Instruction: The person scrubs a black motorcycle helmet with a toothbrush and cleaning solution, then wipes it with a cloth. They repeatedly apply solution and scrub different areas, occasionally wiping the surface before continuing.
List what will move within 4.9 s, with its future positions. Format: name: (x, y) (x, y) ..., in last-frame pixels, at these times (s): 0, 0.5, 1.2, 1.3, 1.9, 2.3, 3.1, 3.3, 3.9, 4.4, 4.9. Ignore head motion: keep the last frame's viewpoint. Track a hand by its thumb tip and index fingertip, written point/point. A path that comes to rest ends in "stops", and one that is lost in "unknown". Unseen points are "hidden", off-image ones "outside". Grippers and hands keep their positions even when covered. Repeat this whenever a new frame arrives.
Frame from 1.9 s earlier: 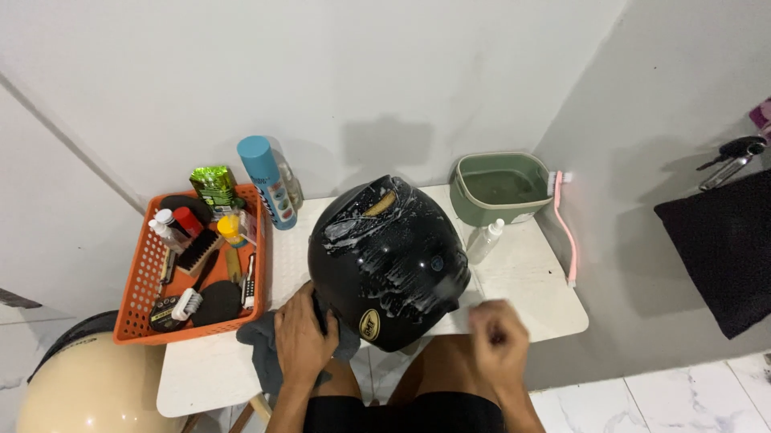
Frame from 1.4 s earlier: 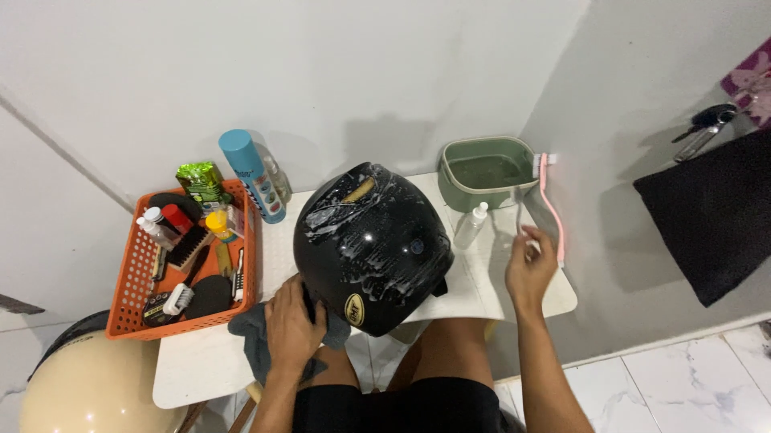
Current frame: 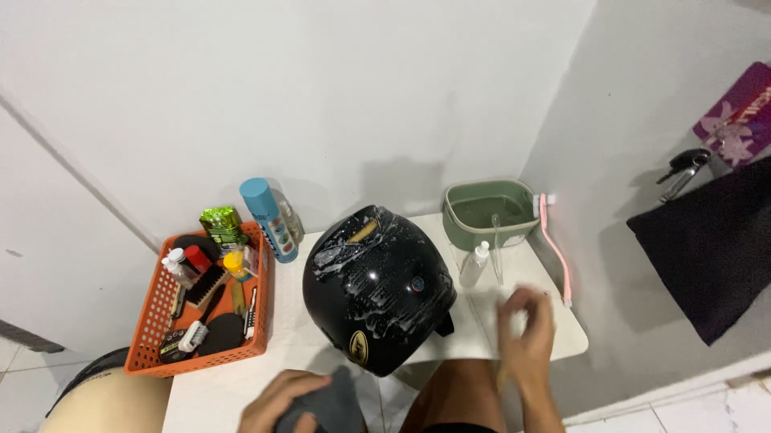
black motorcycle helmet: (378, 289) (378, 289) (374, 299) (374, 297) (376, 311) (385, 294) (374, 294) (372, 290) (373, 292) (376, 280) (380, 288)
dark grey cloth: (328, 407) (413, 368) (371, 296) (368, 300) (380, 297) (373, 289) (431, 286) (414, 326) (439, 328) (382, 331) (365, 287)
left hand: (315, 402)/(334, 382) (365, 339)/(398, 320) (317, 219)/(348, 220) (307, 228)/(344, 225) (302, 238)/(346, 234) (275, 252)/(338, 233) (297, 229)/(343, 226) (299, 230)/(341, 226) (303, 233)/(340, 226) (296, 232)/(342, 225) (258, 230)/(322, 215)
right hand: (503, 304)/(512, 307) (426, 345)/(420, 334) (319, 309)/(353, 226) (329, 294)/(352, 225) (366, 262)/(365, 231) (314, 344)/(295, 300) (436, 255)/(441, 244) (409, 352)/(431, 291) (439, 328)/(457, 294) (336, 387)/(324, 339) (306, 329)/(299, 284)

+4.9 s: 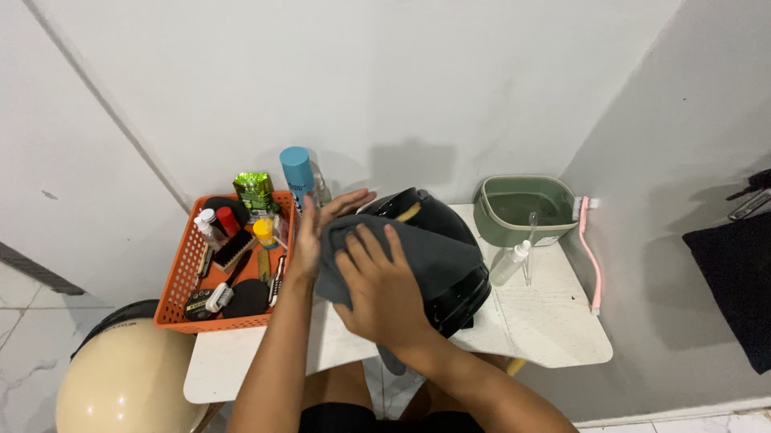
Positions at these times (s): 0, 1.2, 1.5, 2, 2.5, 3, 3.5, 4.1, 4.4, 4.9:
black motorcycle helmet: (412, 267) (420, 278) stops
clear toothbrush: (530, 247) (530, 247) (530, 247) (530, 247) (530, 247) (530, 247) (530, 247) (549, 247) (510, 288) (488, 283)
dark grey cloth: (398, 265) (351, 346) stops
small clear spray bottle: (508, 262) (508, 262) (537, 262) (564, 275) (498, 257) (559, 241) (533, 256) (523, 254) stops
left hand: (300, 194)/(362, 187) (341, 309)/(346, 297) (336, 293)/(336, 269) (331, 289)/(343, 268) (330, 290)/(343, 270) (328, 290)/(342, 270) (330, 288)/(344, 268) (330, 286)/(343, 268) (335, 287)/(344, 262) (339, 290)/(348, 262)
right hand: (339, 299)/(337, 254) (523, 288)/(560, 266) (513, 263)/(548, 243) (539, 288)/(549, 247) (468, 264)/(458, 231) (525, 246)/(539, 203) (507, 260)/(521, 246) (547, 258)/(548, 247) (513, 324)/(512, 327) (495, 311)/(490, 313)

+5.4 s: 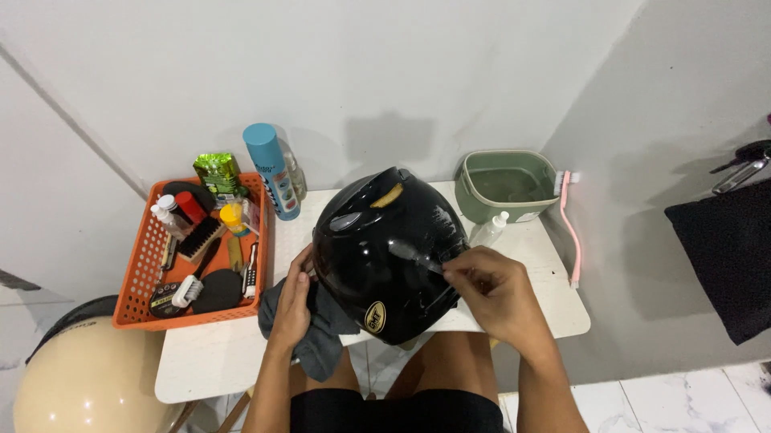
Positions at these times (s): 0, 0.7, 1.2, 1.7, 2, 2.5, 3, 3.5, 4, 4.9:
black motorcycle helmet: (389, 255) (390, 254) (393, 255) (393, 255) (392, 254) (385, 243) (383, 241) (381, 244) (381, 244) (390, 248)
clear toothbrush: (424, 260) (401, 220) (393, 216) (426, 207) (424, 221) (417, 265) (423, 268) (437, 249) (453, 239) (454, 283)
left hand: (300, 265)/(313, 241) (313, 268)/(316, 241) (317, 272)/(316, 242) (314, 266)/(316, 241) (313, 268)/(313, 243) (317, 290)/(312, 238) (319, 293)/(310, 240) (319, 296)/(311, 244) stops
right hand: (450, 275)/(439, 270) (425, 233)/(419, 233) (419, 219)/(411, 224) (448, 218)/(437, 218) (454, 240)/(443, 234) (444, 266)/(435, 266) (445, 270)/(438, 268) (451, 260)/(447, 258) (468, 250)/(462, 250) (465, 295)/(466, 305)

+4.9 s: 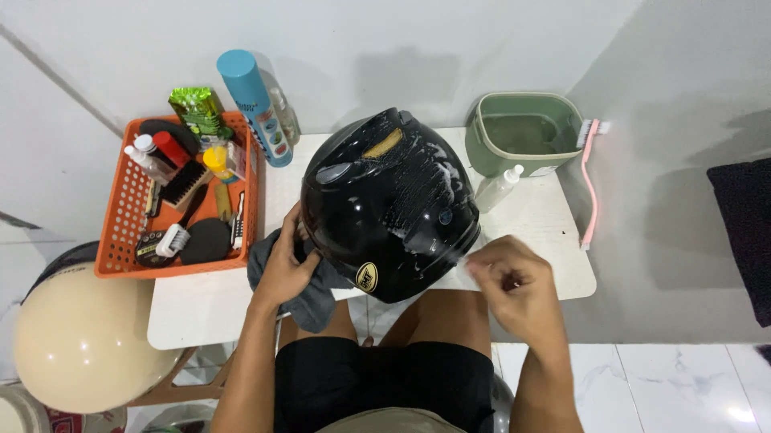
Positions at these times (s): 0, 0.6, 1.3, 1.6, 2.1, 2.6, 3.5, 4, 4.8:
clear toothbrush: (455, 256) (460, 276) (449, 286) (464, 276) (487, 235) (487, 238) (492, 237) (497, 238) (493, 233)
right hand: (468, 262)/(468, 272) (474, 289)/(468, 290) (471, 297)/(462, 300) (480, 291)/(476, 287) (494, 255)/(492, 255) (489, 259)/(488, 257) (500, 251)/(499, 254) stops

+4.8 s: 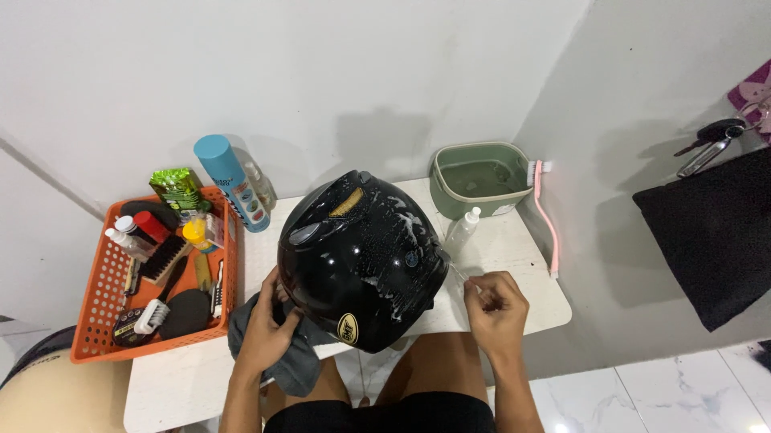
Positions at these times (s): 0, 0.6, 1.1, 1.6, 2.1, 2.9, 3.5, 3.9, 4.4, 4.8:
clear toothbrush: (459, 272) (420, 330) (425, 325) (432, 328) (467, 294) (459, 279) (453, 292) (460, 284) (445, 304) (460, 287)
right hand: (469, 284)/(469, 288) (430, 346)/(429, 345) (441, 342)/(438, 342) (447, 342)/(446, 341) (475, 311)/(474, 315) (467, 301)/(464, 301) (461, 309)/(458, 309) (462, 300)/(462, 302) (455, 318)/(451, 318) (462, 309)/(457, 311)

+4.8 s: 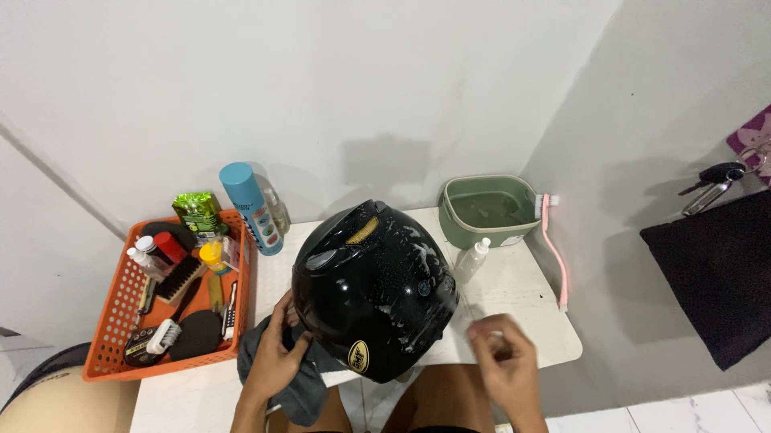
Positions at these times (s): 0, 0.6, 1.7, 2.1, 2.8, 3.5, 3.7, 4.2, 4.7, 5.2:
clear toothbrush: (466, 315) (439, 310) (440, 261) (398, 257) (372, 251) (380, 263) (381, 250) (373, 272) (411, 243) (405, 214)
right hand: (469, 337)/(464, 339) (453, 322)/(449, 323) (450, 273)/(445, 274) (420, 265)/(414, 268) (393, 257)/(392, 268) (400, 266)/(397, 277) (406, 258)/(395, 264) (390, 275)/(389, 284) (430, 256)/(425, 260) (420, 220)/(418, 226)

